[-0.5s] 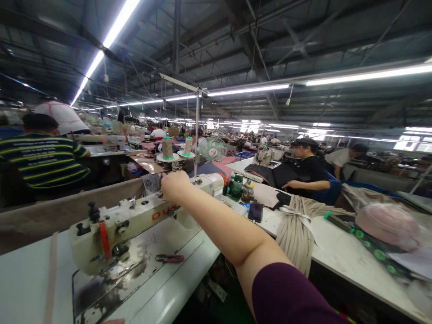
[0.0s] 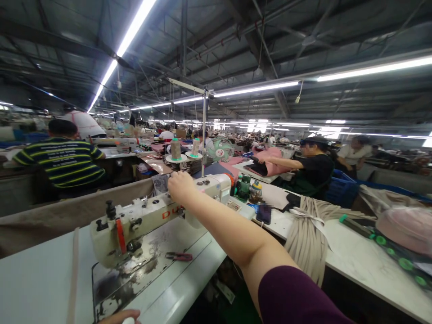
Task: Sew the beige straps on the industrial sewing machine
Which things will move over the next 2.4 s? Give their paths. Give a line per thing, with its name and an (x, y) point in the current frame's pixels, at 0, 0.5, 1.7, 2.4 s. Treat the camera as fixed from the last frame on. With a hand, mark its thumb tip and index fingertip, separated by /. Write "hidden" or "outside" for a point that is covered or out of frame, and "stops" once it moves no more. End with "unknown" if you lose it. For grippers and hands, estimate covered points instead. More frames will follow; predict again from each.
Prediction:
pink thread snips: (179, 257) (179, 257) (179, 196) (154, 261)
silver bobbin: hidden outside outside (111, 320)
right hand: (172, 185)/(173, 185) (183, 201)/(180, 196) (183, 197)/(188, 199) (157, 260)/(165, 270)

